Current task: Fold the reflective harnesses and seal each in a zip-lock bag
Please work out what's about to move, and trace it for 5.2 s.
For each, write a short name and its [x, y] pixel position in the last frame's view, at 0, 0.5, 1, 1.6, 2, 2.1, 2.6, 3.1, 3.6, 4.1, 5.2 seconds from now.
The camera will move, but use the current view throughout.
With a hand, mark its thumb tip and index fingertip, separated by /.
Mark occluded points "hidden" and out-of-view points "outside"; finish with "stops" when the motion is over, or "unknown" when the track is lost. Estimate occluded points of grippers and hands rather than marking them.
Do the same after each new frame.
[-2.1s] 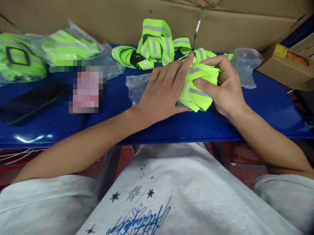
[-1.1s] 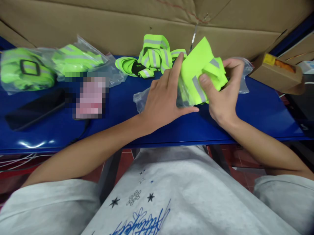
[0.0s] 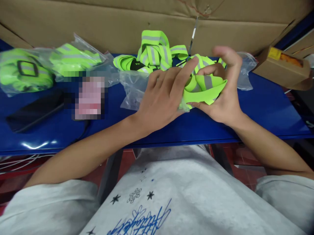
neon yellow reflective harness: [202, 90] [185, 106] [187, 108] [186, 107] [190, 99] [185, 104] [187, 94] [191, 103] [187, 99] [184, 109] [189, 106]
clear zip-lock bag: [145, 90] [155, 92] [159, 90] [149, 83] [142, 79] [143, 83] [141, 85] [140, 76] [149, 79] [151, 80] [149, 84]
left hand: [192, 107]/[194, 63] [176, 104]/[175, 93] [178, 107]/[185, 81] [180, 101]/[182, 93] [181, 96]/[178, 86] [178, 97]/[180, 89] [174, 89]/[175, 84] [180, 93]/[188, 84] [178, 101]/[189, 79] [181, 105]/[188, 86] [186, 100]/[189, 80]
right hand: [186, 106]/[199, 68] [189, 115]/[175, 95] [191, 108]/[176, 99] [186, 105]/[177, 94] [192, 104]/[184, 85] [190, 106]/[181, 92] [184, 115]/[183, 78] [194, 100]/[191, 88] [197, 94]/[189, 91] [192, 102]/[183, 104] [181, 103]/[179, 90]

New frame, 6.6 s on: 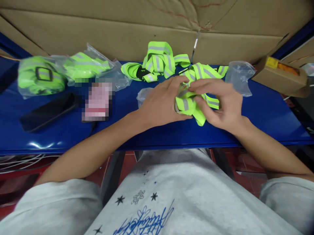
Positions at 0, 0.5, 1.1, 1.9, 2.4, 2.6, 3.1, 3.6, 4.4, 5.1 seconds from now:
neon yellow reflective harness: [187, 105] [182, 105] [192, 112] [170, 105] [172, 106] [181, 111] [177, 106] [185, 111] [179, 90] [186, 102]
clear zip-lock bag: [159, 100] [157, 101] [158, 93] [153, 96] [151, 92] [156, 97] [174, 102] [188, 110] [181, 85] [187, 98]
left hand: [188, 116]/[189, 83] [184, 116]/[185, 89] [195, 112]/[197, 90] [163, 113]/[173, 93] [173, 112]/[175, 103] [186, 117]/[189, 103] [175, 113]/[185, 97] [191, 117]/[197, 103] [185, 85]/[182, 58] [182, 74]/[182, 73]
right hand: [196, 105]/[186, 96] [190, 114]/[177, 106] [186, 111]/[190, 109] [182, 124]/[171, 106] [181, 116]/[170, 107] [185, 113]/[178, 111] [186, 104]/[189, 104] [187, 107]/[183, 88] [203, 93]/[201, 72] [203, 82]/[202, 84]

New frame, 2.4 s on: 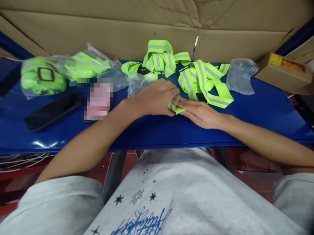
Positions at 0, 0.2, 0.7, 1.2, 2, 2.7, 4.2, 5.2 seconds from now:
neon yellow reflective harness: [173, 105] [182, 110] [178, 105] [186, 110] [180, 89] [187, 101] [180, 105] [184, 113]
clear zip-lock bag: [152, 91] [157, 96] [175, 101] [189, 108] [182, 83] [188, 97] [182, 103] [185, 109]
left hand: [174, 111]/[176, 102] [187, 116]/[190, 102] [176, 112]/[186, 96] [192, 116]/[199, 102] [186, 83]/[182, 56] [183, 72]/[183, 71] [174, 66]/[175, 76] [186, 74]/[184, 84]
right hand: [182, 115]/[171, 106] [186, 112]/[179, 110] [187, 103]/[190, 103] [188, 106]/[184, 87] [204, 91]/[202, 69] [204, 80]/[204, 82] [199, 88]/[208, 88] [198, 93]/[202, 93]

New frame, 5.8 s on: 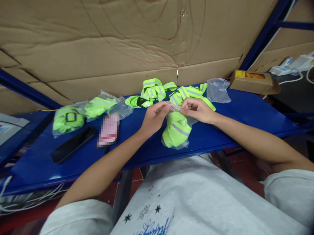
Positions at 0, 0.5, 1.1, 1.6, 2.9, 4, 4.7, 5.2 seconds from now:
neon yellow reflective harness: [176, 130] [181, 138] [177, 137] [171, 131] [107, 99] [96, 91] stops
clear zip-lock bag: [176, 127] [181, 135] [177, 134] [171, 128] [107, 98] [98, 91] stops
neon yellow reflective harness with black buckle: [151, 92] [151, 92] [151, 92] [151, 92] [151, 92] [151, 92] [157, 101] [158, 120]
left hand: [174, 104]/[174, 109] [178, 110]/[176, 116] [178, 109]/[171, 116] [171, 102]/[169, 107] [118, 93]/[106, 89] unknown
right hand: [180, 112]/[184, 112] [178, 116]/[184, 118] [177, 111]/[182, 117] [178, 107]/[180, 111] [176, 118]/[173, 118] [176, 119]/[173, 118] [175, 114]/[171, 96] [174, 131]/[167, 106]

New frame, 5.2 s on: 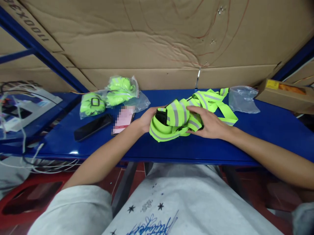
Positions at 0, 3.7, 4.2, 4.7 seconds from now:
neon yellow reflective harness with black buckle: [173, 121] [188, 122] [188, 122] [190, 124]
right hand: [186, 135]/[185, 108] [190, 120]/[188, 114] [189, 121]/[187, 114] [195, 119]/[189, 119]

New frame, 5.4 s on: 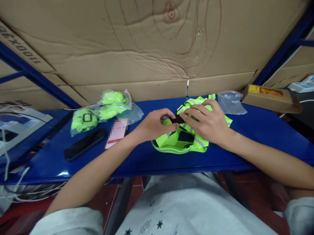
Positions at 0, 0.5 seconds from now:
neon yellow reflective harness with black buckle: [181, 136] [184, 129]
left hand: [178, 126]/[175, 121] [165, 118]/[162, 113]
right hand: [188, 118]/[181, 117] [210, 91]/[208, 87]

